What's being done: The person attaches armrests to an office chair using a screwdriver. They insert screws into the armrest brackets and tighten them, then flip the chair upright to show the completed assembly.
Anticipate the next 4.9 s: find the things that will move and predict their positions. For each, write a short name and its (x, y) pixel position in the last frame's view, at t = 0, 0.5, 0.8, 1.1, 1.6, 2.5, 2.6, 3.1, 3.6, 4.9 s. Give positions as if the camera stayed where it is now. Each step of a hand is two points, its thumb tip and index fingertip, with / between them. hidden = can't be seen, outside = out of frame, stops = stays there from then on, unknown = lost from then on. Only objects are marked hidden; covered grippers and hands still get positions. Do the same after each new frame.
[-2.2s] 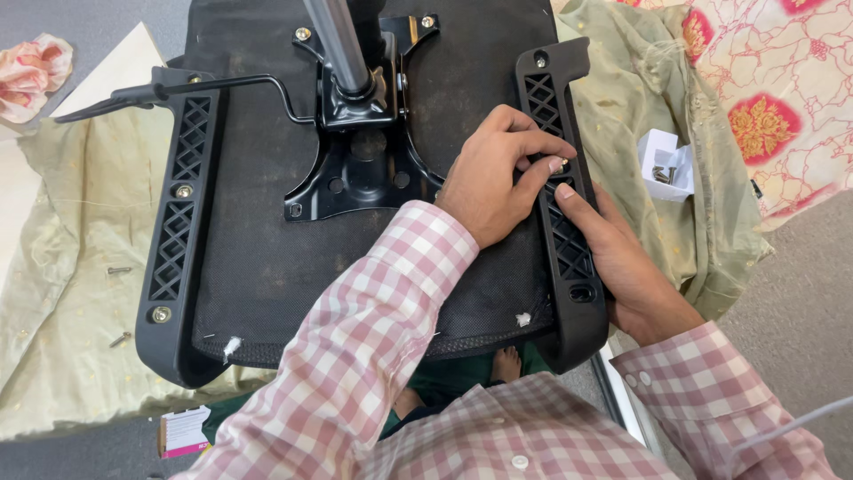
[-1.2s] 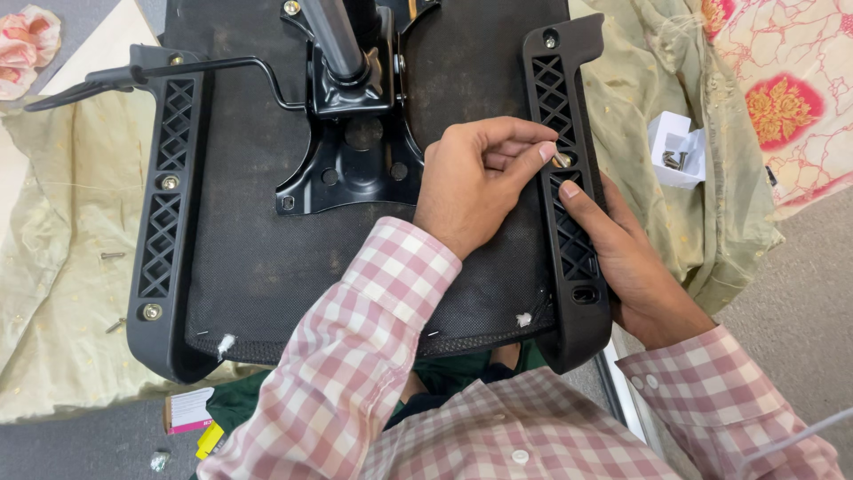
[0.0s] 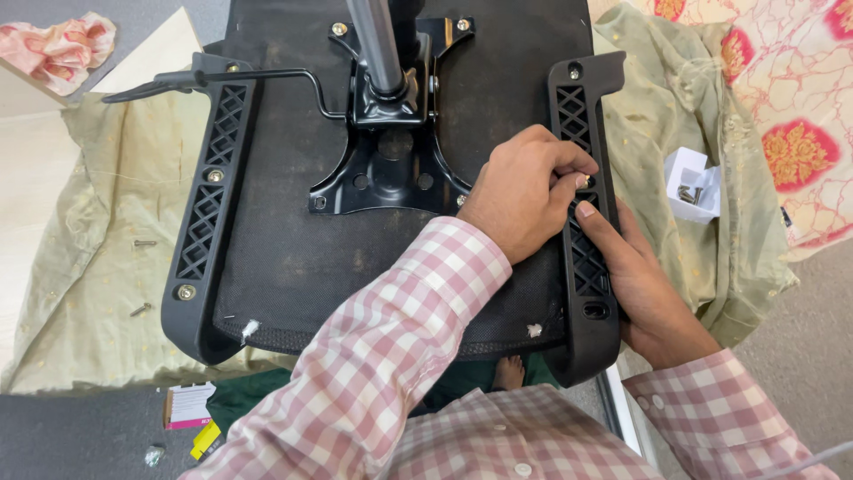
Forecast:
small metal screw: (586, 181) (585, 180) (584, 179) (581, 178) (576, 178) (572, 180) (571, 178) (566, 169) (561, 158) (574, 190)
left hand: (582, 177)/(595, 167) (586, 180)/(600, 158) (585, 179)/(607, 150) (589, 184)/(589, 161) (596, 191)/(594, 156) (580, 192)/(598, 143) (584, 185)/(586, 145) (603, 154)/(599, 141) (561, 147)/(570, 121) (580, 179)/(600, 161)
right hand: (586, 206)/(576, 191) (584, 205)/(569, 191) (585, 206)/(571, 192) (582, 205)/(569, 196) (584, 208)/(572, 193) (584, 208)/(570, 197) (584, 209)/(571, 195) (582, 207)/(567, 196) (586, 208)/(571, 198) (628, 218)/(615, 214)

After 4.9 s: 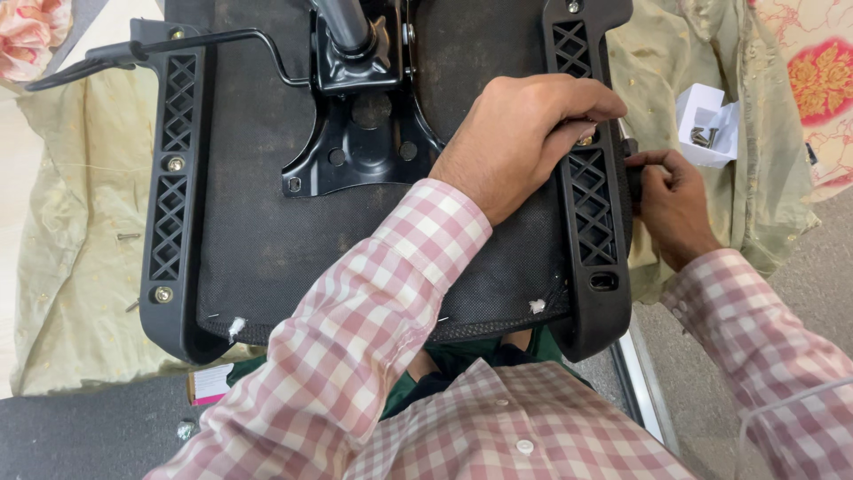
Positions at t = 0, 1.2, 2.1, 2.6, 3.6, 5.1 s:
small metal screw: (586, 139) (597, 124) (599, 120) (592, 125) (600, 126) (608, 125)
black-handled screwdriver: (630, 157) outside outside outside outside outside
left hand: (593, 125)/(617, 101) (600, 140)/(596, 114) (600, 137)/(598, 117) (608, 144)/(593, 107) (608, 103)/(626, 86) (597, 130)/(601, 116)
right hand: (641, 163)/(626, 160) outside outside outside outside outside

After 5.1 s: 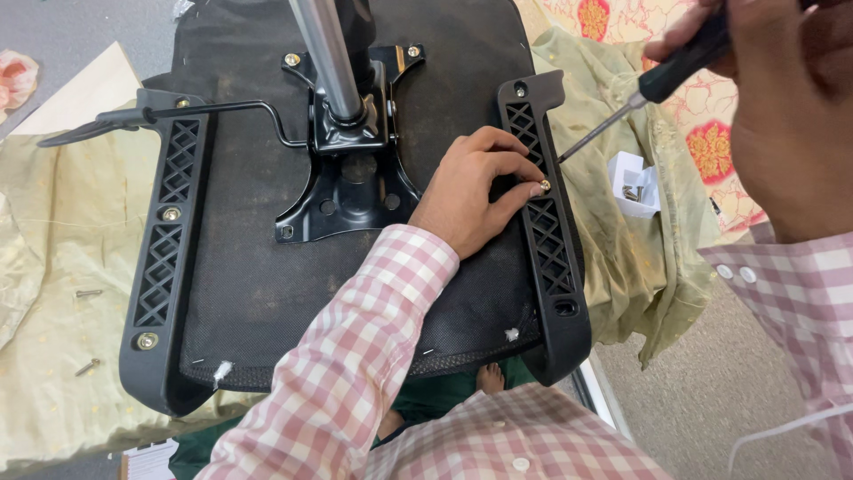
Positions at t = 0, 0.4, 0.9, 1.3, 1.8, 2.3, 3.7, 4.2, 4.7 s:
small metal screw: (545, 185) (542, 186) (539, 188) (541, 187) (539, 183) (525, 189) stops
black-handled screwdriver: (666, 77) (682, 162) (608, 247) (610, 249) (616, 169) (578, 161) (565, 173) (575, 178) (561, 178)
left hand: (537, 190)/(539, 179) (519, 147)/(520, 134) (536, 182)/(540, 167) (537, 193)/(545, 175) (539, 217)/(537, 140) (552, 241)/(497, 144) (552, 241)/(499, 146) (553, 239)/(502, 147) (551, 241)/(512, 154)
right hand: outside/(700, 28) (613, 142)/(626, 130) (560, 206)/(564, 203) (559, 205)/(563, 199) (554, 181)/(557, 171) (534, 197)/(546, 170) (528, 197)/(555, 171) (549, 204)/(543, 184) (528, 195)/(564, 183)

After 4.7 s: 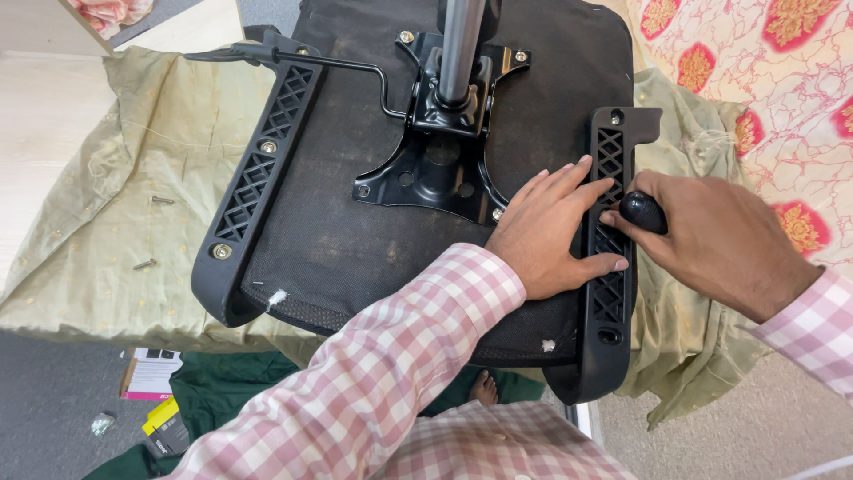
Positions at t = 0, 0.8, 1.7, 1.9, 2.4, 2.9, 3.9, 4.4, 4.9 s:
black-handled screwdriver: (645, 212) (665, 227) (636, 211) (657, 214) (668, 228) (659, 219) (659, 215) (650, 223) (669, 222)
left hand: (619, 267)/(603, 178) (622, 256)/(608, 188) (614, 266)/(605, 186) (614, 261)/(608, 185) (615, 267)/(606, 185) (612, 264)/(607, 192) (612, 247)/(608, 199) stops
right hand: (608, 219)/(644, 218) (625, 234)/(619, 218) (600, 218)/(623, 203) (612, 229)/(640, 223) (637, 240)/(617, 218) (609, 229)/(638, 226) (606, 225)/(630, 211) (601, 225)/(646, 226) (615, 234)/(616, 222)

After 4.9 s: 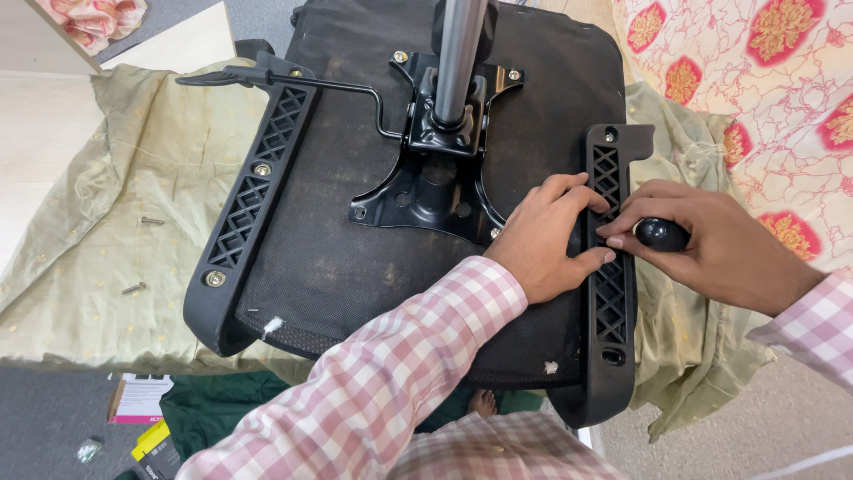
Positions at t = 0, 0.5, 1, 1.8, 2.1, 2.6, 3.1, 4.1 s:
black-handled screwdriver: (664, 235) (665, 233) (669, 226) (731, 161) (699, 141) (711, 144) stops
left hand: (606, 261)/(600, 206) (604, 260)/(598, 208) (605, 261)/(601, 207) (609, 240)/(608, 228) stops
right hand: (609, 247)/(611, 234) (605, 244)/(610, 229) (610, 239)/(618, 232) (726, 131)/(757, 76) (716, 120)/(767, 38) (730, 120)/(784, 44) (755, 121)/(803, 50) (742, 118)/(818, 4)

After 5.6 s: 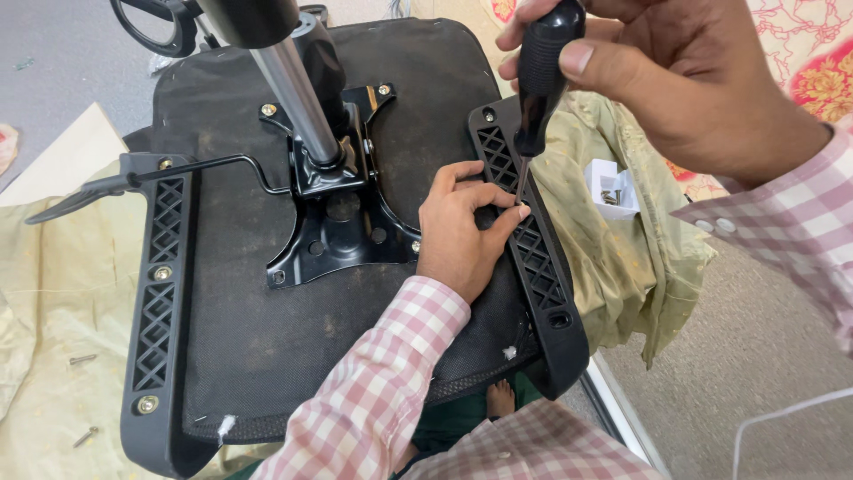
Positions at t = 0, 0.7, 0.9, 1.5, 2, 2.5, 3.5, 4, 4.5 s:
black-handled screwdriver: (537, 104) (555, 94) (553, 100) (550, 125) (548, 119) (544, 115) (528, 129) stops
left hand: (521, 214)/(510, 203) (531, 211)/(517, 199) (531, 214)/(517, 202) (524, 222)/(512, 196) (538, 181)/(529, 159) (530, 174)/(537, 155) (528, 202)/(520, 187) (526, 213)/(519, 193) (519, 214)/(517, 192)
right hand: (567, 51)/(541, 17) (608, 32)/outside (606, 36)/(575, 12) (610, 54)/(574, 67) (614, 55)/(604, 49) (594, 61)/(587, 43) (609, 49)/(522, 72) (589, 51)/(531, 66) (569, 53)/(525, 65)

